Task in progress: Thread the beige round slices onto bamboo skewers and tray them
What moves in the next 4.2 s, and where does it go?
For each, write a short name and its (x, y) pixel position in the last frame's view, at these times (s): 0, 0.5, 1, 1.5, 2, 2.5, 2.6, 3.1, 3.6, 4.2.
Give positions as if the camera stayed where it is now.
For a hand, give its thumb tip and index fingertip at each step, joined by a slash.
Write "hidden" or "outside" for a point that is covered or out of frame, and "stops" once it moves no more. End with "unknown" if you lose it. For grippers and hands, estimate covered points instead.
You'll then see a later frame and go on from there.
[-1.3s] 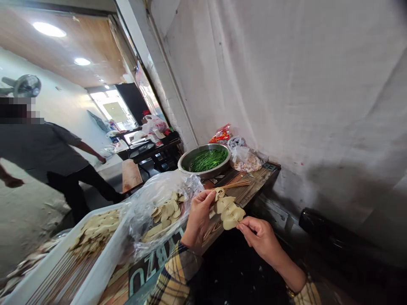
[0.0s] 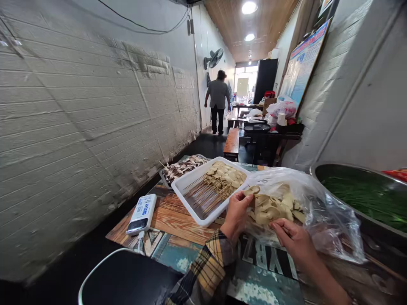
bamboo skewer loaded with beige slices: (266, 210) (268, 212) (265, 209) (264, 208) (265, 210) (264, 209) (264, 209) (263, 208) (271, 206) (275, 212)
left hand: (256, 196)/(254, 197) (256, 197)/(257, 198) (257, 194)/(254, 195) (257, 193)/(256, 192) (255, 194)/(254, 194) (256, 193)/(256, 192) (254, 192)/(254, 192) (246, 190)/(250, 187) (255, 200)/(256, 199) (256, 201)/(259, 203)
right hand: (271, 225)/(271, 234) (274, 227)/(273, 234) (276, 221)/(275, 230) (275, 221)/(274, 231) (275, 222)/(273, 230) (274, 223)/(272, 229) (276, 223)/(273, 229) (277, 222)/(275, 228) (280, 219)/(277, 223) (284, 226)/(285, 234)

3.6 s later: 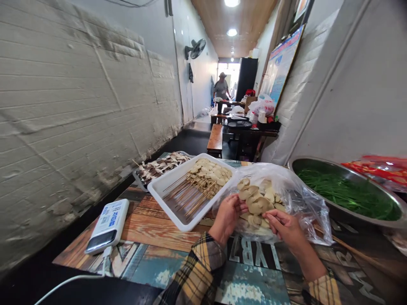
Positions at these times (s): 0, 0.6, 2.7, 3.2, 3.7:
bamboo skewer loaded with beige slices: (256, 202) (259, 207) (196, 179) (202, 180) (202, 180)
right hand: (264, 214)/(261, 218) (269, 222)/(270, 228) (190, 179)/(184, 177) (214, 186)/(211, 180) (270, 222)/(266, 212)

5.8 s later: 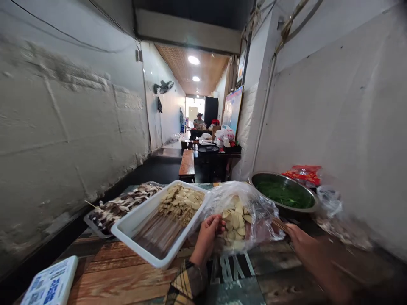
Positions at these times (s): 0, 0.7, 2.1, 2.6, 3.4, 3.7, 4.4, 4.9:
bunch of bare bamboo skewers: (293, 235) (270, 241) (305, 241) (301, 241) stops
single bamboo skewer: hidden hidden hidden (274, 215) (249, 233) (244, 236) (248, 245) (246, 242)
left hand: (220, 217)/(222, 218) (231, 227)/(231, 231) (214, 214)/(215, 223) (222, 219)/(222, 227) (222, 235)/(226, 232) (225, 236)/(227, 238) (226, 233)/(230, 234) (220, 226)/(222, 228)
right hand: (285, 231)/(278, 229) (244, 230)/(250, 239) (297, 242)/(288, 238) (266, 216)/(261, 210) (237, 220)/(233, 223) (233, 221)/(230, 226) (235, 220)/(231, 225) (229, 226)/(229, 231)

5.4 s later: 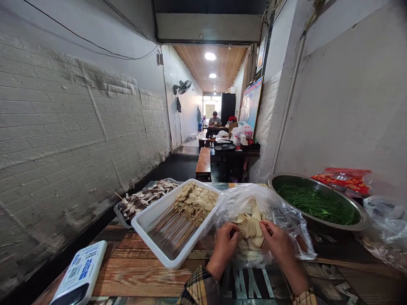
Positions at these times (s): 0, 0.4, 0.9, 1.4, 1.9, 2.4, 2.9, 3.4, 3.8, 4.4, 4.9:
single bamboo skewer: (277, 252) (278, 253) (276, 250) (271, 250) (272, 247) (270, 250) (262, 250) (260, 249) (260, 251) (263, 257) (263, 253)
beige round slice: hidden hidden hidden hidden hidden (248, 226) (244, 227) (239, 226) (240, 227) (243, 225) (237, 223)
left hand: (237, 234)/(241, 234) (236, 234)/(241, 234) (236, 235)/(241, 233) (237, 234)/(241, 233) (236, 233)/(241, 232) (238, 232)/(241, 230) (240, 228)/(244, 229) (235, 230)/(236, 232) (238, 229)/(241, 230) (243, 227)/(243, 224) (240, 226)/(236, 229)
right hand: (260, 225)/(258, 226) (264, 232)/(260, 227) (263, 228)/(261, 224) (257, 228)/(253, 224) (259, 223)/(257, 221) (257, 227)/(256, 221) (248, 230)/(247, 221) (247, 229)/(245, 219) (247, 226)/(244, 221) (246, 226)/(245, 230) (252, 223)/(246, 221)

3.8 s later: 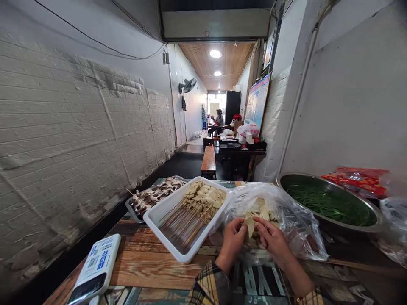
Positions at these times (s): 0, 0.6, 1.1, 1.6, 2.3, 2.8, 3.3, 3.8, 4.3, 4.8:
single bamboo skewer: (270, 248) (274, 254) (274, 250) (275, 259) (276, 263) (273, 274) (275, 269) (273, 266) stops
beige round slice: (249, 224) (252, 222) (246, 220) (247, 221) (244, 216) (243, 217) (244, 217) stops
left hand: (247, 226)/(250, 227) (253, 224)/(253, 221) (250, 223)/(245, 226) (245, 222)/(244, 221) (245, 218)/(241, 217) (244, 219)/(242, 218) (243, 219)/(241, 217) (244, 219)/(241, 217) (246, 219)/(244, 220) (246, 220)/(245, 219)
right hand: (257, 223)/(253, 218) (256, 224)/(255, 227) (262, 220)/(255, 218) (261, 225)/(253, 226) (263, 232)/(257, 222) (252, 243)/(250, 240) (257, 243)/(249, 234) (256, 244)/(247, 233) (255, 240)/(246, 231) (255, 239)/(246, 230)

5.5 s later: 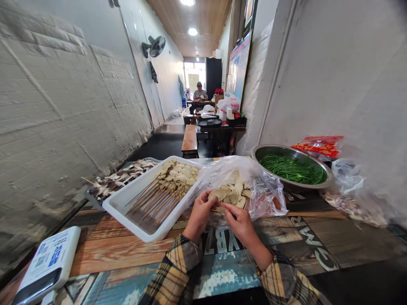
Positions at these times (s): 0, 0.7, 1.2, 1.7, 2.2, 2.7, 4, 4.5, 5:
single bamboo skewer: (240, 229) (239, 229) (238, 229) (239, 228) (238, 231) (238, 230) (235, 228) (249, 228) (251, 227)
beige round slice: (218, 195) (216, 198) (216, 198) (219, 197) (220, 197) (223, 198) (224, 198) (242, 189) (248, 187)
left hand: (219, 197)/(217, 195) (215, 197)/(213, 198) (214, 197)/(213, 199) (216, 198)/(216, 199) (215, 198)/(215, 199) (219, 200)/(218, 203) (220, 197)/(219, 204) (215, 192)/(216, 191) (230, 201)/(229, 202)
right hand: (225, 210)/(218, 204) (223, 213)/(217, 206) (223, 213)/(218, 207) (223, 211)/(219, 206) (222, 210)/(221, 213) (222, 207)/(222, 212) (222, 210)/(222, 218) (243, 196)/(241, 201) (249, 193)/(246, 200)

